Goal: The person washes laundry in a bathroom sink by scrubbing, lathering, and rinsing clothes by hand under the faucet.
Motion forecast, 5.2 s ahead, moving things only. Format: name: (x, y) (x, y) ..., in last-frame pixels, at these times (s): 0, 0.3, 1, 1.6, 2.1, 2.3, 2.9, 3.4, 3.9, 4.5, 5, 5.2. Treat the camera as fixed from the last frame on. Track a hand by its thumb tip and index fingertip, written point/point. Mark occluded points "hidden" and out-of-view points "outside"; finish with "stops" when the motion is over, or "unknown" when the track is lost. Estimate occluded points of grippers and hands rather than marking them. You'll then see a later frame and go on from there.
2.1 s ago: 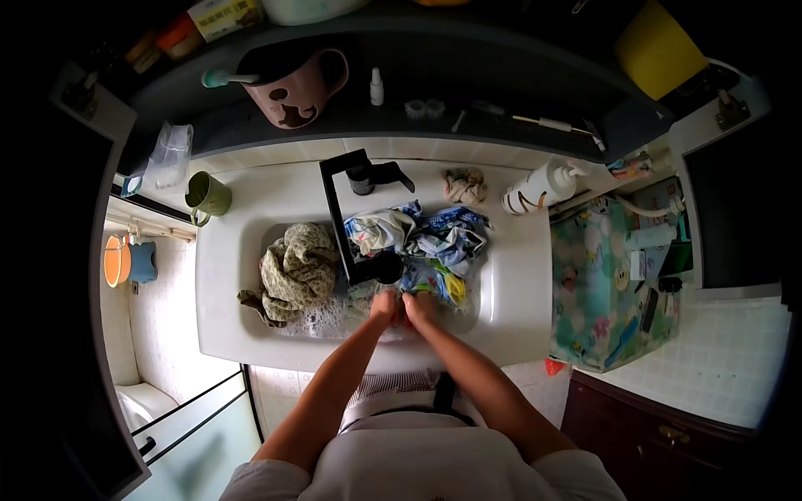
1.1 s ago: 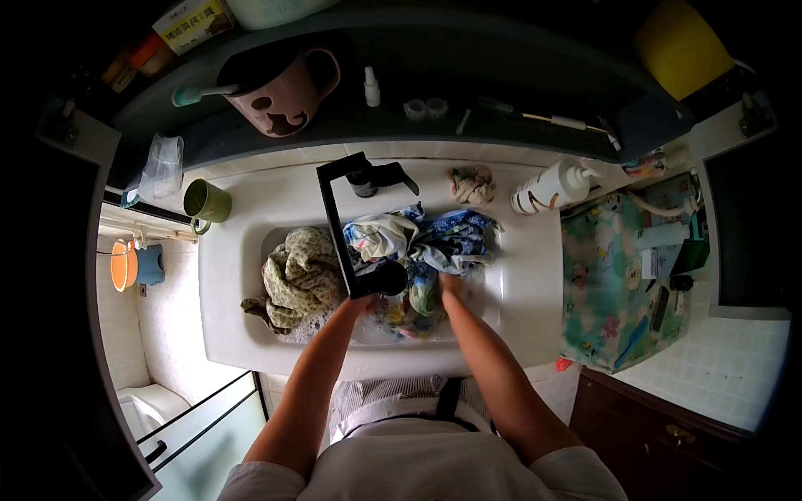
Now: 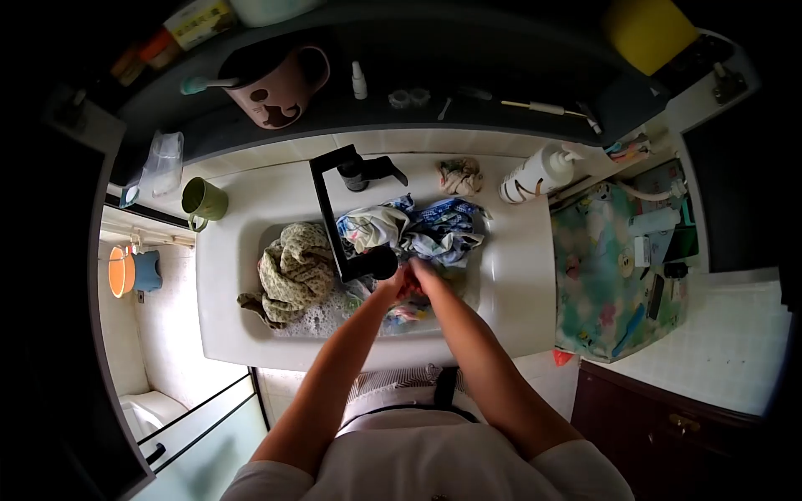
green, yellow and blue printed garment: (407, 308) (407, 294) (403, 305) (405, 305) (401, 309) (397, 311) (388, 313) (414, 310) (402, 307) (404, 294) (410, 286) (417, 282)
left hand: (408, 262)/(411, 283) (392, 299)/(384, 312) (391, 311)/(383, 287) (389, 308)/(387, 299) (402, 311)/(405, 316) (390, 310)/(393, 320) (364, 328)/(364, 339) (405, 343)/(391, 322) (407, 338)/(412, 318) (406, 299)/(412, 307) (390, 290)/(391, 305) (387, 276)/(390, 289)
right hand: (406, 262)/(405, 276) (444, 285)/(435, 294) (408, 290)/(423, 265) (426, 316)/(423, 302) (421, 356)/(417, 345) (431, 335)/(423, 320) (411, 311)/(441, 293) (466, 302)/(464, 294) (402, 331)/(404, 316) (418, 285)/(427, 288) (399, 290)/(400, 307) (398, 271)/(403, 298)

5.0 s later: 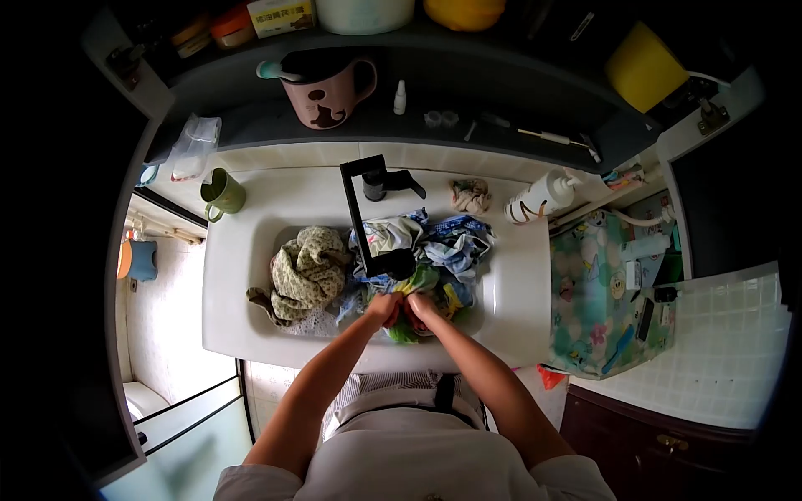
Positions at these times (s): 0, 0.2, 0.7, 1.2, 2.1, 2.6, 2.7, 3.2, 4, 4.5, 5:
green, yellow and blue printed garment: (419, 293) (423, 290) (413, 295) (422, 293) (412, 312) (409, 306) (411, 307) (414, 308) (441, 303) (421, 304) (424, 303)
left hand: (400, 295)/(400, 309) (395, 284)/(397, 296) (393, 293)/(391, 309) (402, 303)/(405, 318) (405, 286)/(401, 301) (365, 298)/(365, 307) (370, 300)/(366, 306) (378, 308)/(369, 304) (431, 318)/(432, 301) (364, 308)/(370, 307) (408, 307)/(406, 303)
right hand: (407, 296)/(407, 312) (407, 279)/(409, 305) (414, 297)/(416, 310) (411, 312)/(412, 324) (418, 260)/(416, 270) (443, 287)/(443, 296) (444, 285)/(444, 294) (448, 286)/(466, 289) (448, 310)/(452, 293) (385, 344)/(393, 334) (433, 306)/(443, 295)

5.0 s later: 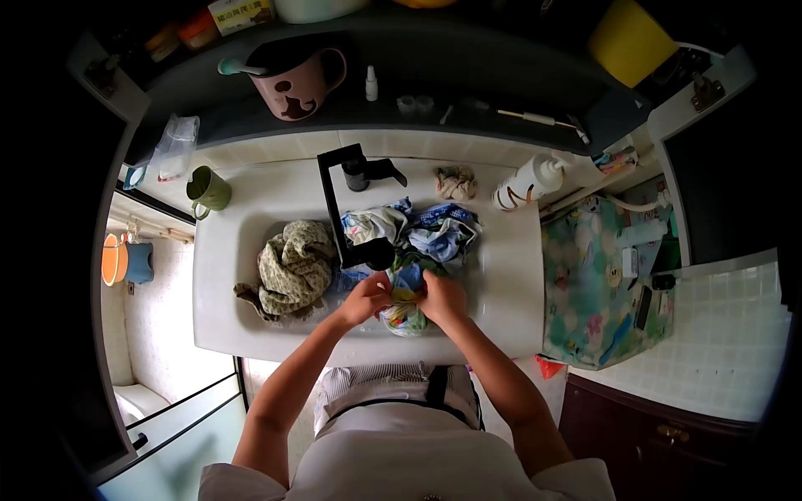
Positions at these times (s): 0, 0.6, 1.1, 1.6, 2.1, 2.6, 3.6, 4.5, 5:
green, yellow and blue printed garment: (407, 294) (398, 300) (388, 301) (395, 280) (403, 276) (401, 278) (395, 311) stops
blue and white patterned garment: (416, 229) (416, 229) (416, 229) (416, 229) (416, 229) (416, 229) (406, 225) (400, 271) (398, 271)
left hand: (391, 299)/(388, 294) (388, 280)/(386, 294) (377, 272)/(373, 286) (389, 294)/(388, 306) (381, 286)/(382, 295) (379, 295)/(382, 309) (388, 244)/(378, 211) (382, 332)/(382, 322) (381, 323)/(372, 321)
right hand: (418, 297)/(429, 285) (406, 281)/(413, 287) (393, 260)/(391, 274) (400, 295)/(399, 311) (391, 289)/(393, 305) (400, 289)/(398, 302) (417, 237)/(432, 217) (390, 275)/(401, 274) (411, 308)/(409, 297)

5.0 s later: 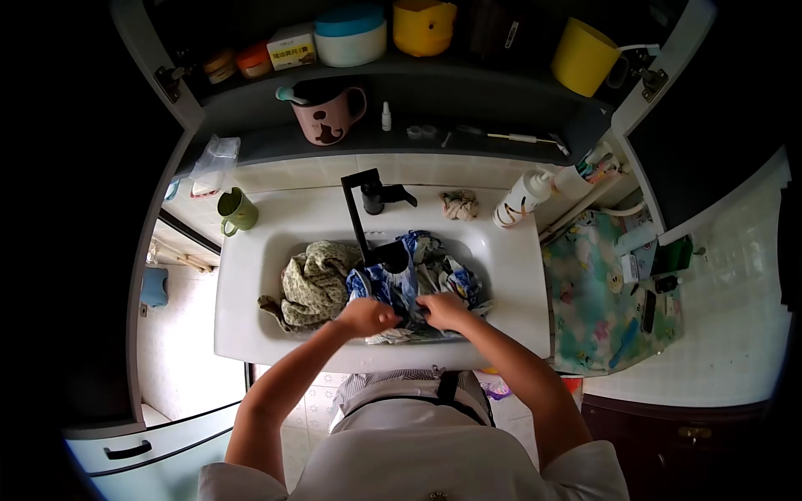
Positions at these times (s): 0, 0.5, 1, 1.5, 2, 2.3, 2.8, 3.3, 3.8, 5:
left hand: (397, 322)/(388, 322) (400, 323)/(394, 330) (398, 318)/(394, 325) (398, 319)/(392, 326) (402, 314)/(389, 321) (396, 288)/(391, 295) (395, 282)/(396, 287) (407, 272)/(405, 273) (387, 275)/(389, 283) (403, 293)/(402, 305)
right hand: (424, 314)/(421, 304) (403, 302)/(428, 312) (399, 303)/(420, 315) (399, 304)/(420, 316) (402, 300)/(420, 314) (406, 281)/(416, 293) (414, 257)/(418, 272) (407, 253)/(413, 258) (432, 264)/(438, 279) (453, 284)/(463, 298)

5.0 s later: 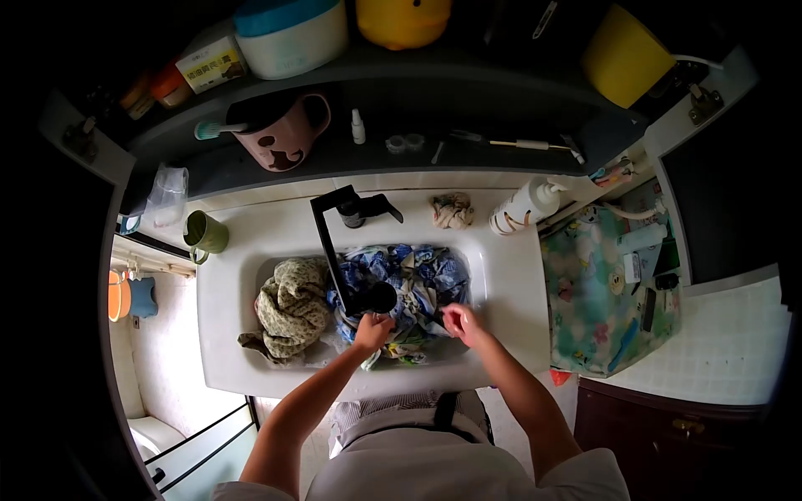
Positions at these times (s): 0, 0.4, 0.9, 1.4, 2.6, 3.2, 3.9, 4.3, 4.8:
left hand: (392, 319)/(392, 332) (406, 337)/(398, 342) (408, 330)/(400, 337) (372, 342)/(370, 346) (379, 323)/(381, 332) (378, 296)/(379, 306) (380, 305)/(381, 314) (385, 328)/(381, 335) (392, 305)/(387, 323)
right hand: (447, 307)/(458, 323) (421, 317)/(423, 328) (427, 304)/(429, 319) (391, 345)/(397, 354) (388, 325)/(390, 337) (399, 287)/(403, 301) (398, 292)/(399, 308) (395, 320)/(405, 341) (391, 305)/(397, 327)

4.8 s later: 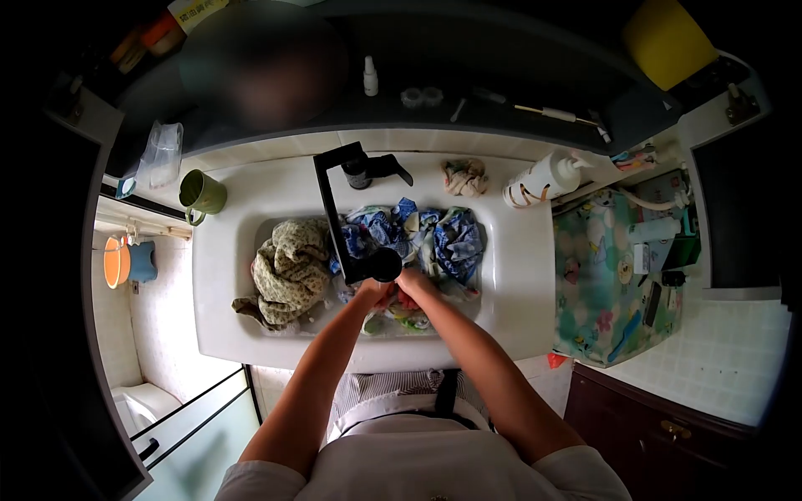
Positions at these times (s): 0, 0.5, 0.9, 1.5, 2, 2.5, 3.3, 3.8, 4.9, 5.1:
blue and white patterned garment: (411, 244) (409, 251) (406, 251) (407, 252) (414, 245) (411, 248) (410, 245) (410, 250) (394, 297) (392, 294)
left hand: (395, 273)/(388, 291) (347, 254)/(346, 265) (365, 249)/(357, 270) (376, 258)/(367, 267) (395, 279)/(396, 290) (399, 282)/(397, 296) (390, 313)/(392, 311) (375, 252)/(360, 227) (376, 338)/(376, 328) (381, 328)/(376, 323)
right hand: (394, 273)/(399, 296) (394, 268)/(395, 289) (393, 260)/(399, 284) (398, 258)/(400, 276) (401, 277)/(399, 290) (400, 276)/(399, 290) (399, 289)/(400, 303) (441, 244)/(465, 238) (403, 305)/(417, 301) (406, 260)/(432, 248)

